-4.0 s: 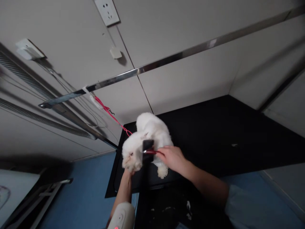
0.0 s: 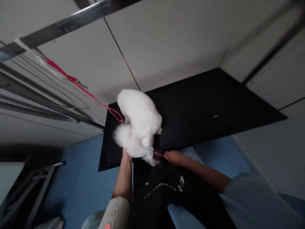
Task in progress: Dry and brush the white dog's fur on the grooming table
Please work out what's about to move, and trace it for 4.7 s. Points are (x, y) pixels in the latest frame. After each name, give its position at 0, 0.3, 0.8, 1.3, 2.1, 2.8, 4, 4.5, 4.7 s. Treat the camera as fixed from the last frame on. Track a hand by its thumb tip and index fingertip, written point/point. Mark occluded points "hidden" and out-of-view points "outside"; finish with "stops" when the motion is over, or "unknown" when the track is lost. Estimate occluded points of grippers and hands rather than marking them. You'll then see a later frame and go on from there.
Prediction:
red-handled slicker brush: (159, 155) (156, 123) (175, 144) (151, 131) (147, 126) hidden (142, 133) (147, 145) (161, 137)
fluffy white dog: hidden hidden (141, 117) (139, 106) (135, 102) (134, 110) (134, 108) (133, 111) (136, 113)
right hand: (165, 154)/(166, 158) (163, 130)/(162, 133) (180, 146)/(178, 153) (153, 134)/(153, 136) (148, 127)/(148, 128) unknown

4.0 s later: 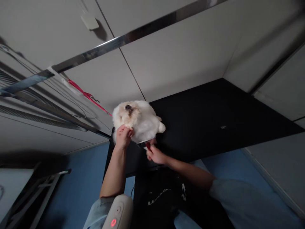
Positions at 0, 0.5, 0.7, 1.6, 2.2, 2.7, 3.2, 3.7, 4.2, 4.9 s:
red-handled slicker brush: (147, 144) (152, 157) (166, 149) (165, 125) (153, 152) (152, 142) (143, 134) (141, 123) (137, 144) (139, 137)
fluffy white dog: (141, 122) (139, 123) (142, 125) (153, 131) (142, 141) (139, 147) (135, 142) (138, 147) (139, 150) (141, 154)
left hand: (130, 126)/(130, 131) (131, 129)/(131, 135) (116, 107)/(121, 112) (167, 158)/(164, 164) (147, 176)/(145, 184) (129, 161)/(128, 159) (133, 166)/(131, 157) (138, 169)/(133, 161) (142, 173)/(133, 163) (141, 186)/(139, 172)
right hand: (147, 153)/(148, 155) (153, 160)/(155, 163) (168, 155)/(167, 154) (171, 118)/(173, 121) (157, 136)/(160, 138) (152, 137)/(155, 139) (143, 128)/(146, 131) (139, 126)/(140, 128) (135, 134)/(137, 135) (135, 138)/(137, 138)

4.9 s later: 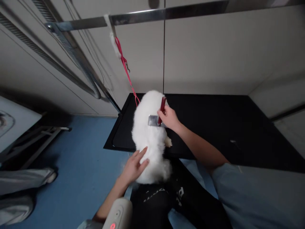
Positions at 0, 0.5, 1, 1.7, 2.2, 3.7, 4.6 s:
red-handled slicker brush: (158, 118) (147, 142) (159, 110) (148, 101) hidden (163, 103) (171, 123)
fluffy white dog: (150, 135) (150, 130) (151, 137) (154, 139) (154, 139) (157, 135) (151, 124)
left hand: (146, 160)/(146, 149) (149, 162)/(151, 153) (148, 162)/(147, 148) (150, 163)/(152, 154) (150, 163)/(152, 155) (156, 160)/(158, 153) (144, 143)/(142, 128)
right hand: (155, 117)/(156, 118) (147, 126)/(149, 126) (155, 114)/(156, 113) (146, 111)/(147, 109) unknown

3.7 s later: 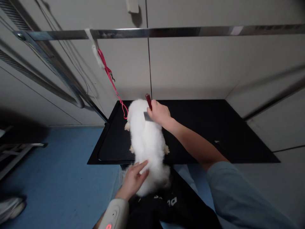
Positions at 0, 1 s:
red-handled slicker brush: (150, 111) (160, 130)
fluffy white dog: (147, 143) (140, 132)
left hand: (146, 169)/(149, 162) (133, 152)/(130, 137)
right hand: (146, 115)/(148, 112) (159, 129)/(159, 129)

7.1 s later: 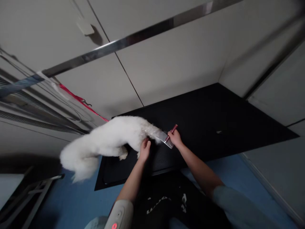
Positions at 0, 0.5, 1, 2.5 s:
red-handled slicker brush: (168, 138) (151, 146) (143, 129) (141, 132)
left hand: (151, 139)/(152, 139) (150, 154)/(147, 161) unknown
right hand: (166, 133)/(168, 133) (157, 133)/(159, 132) (140, 133)/(142, 132) (139, 133)/(142, 132)

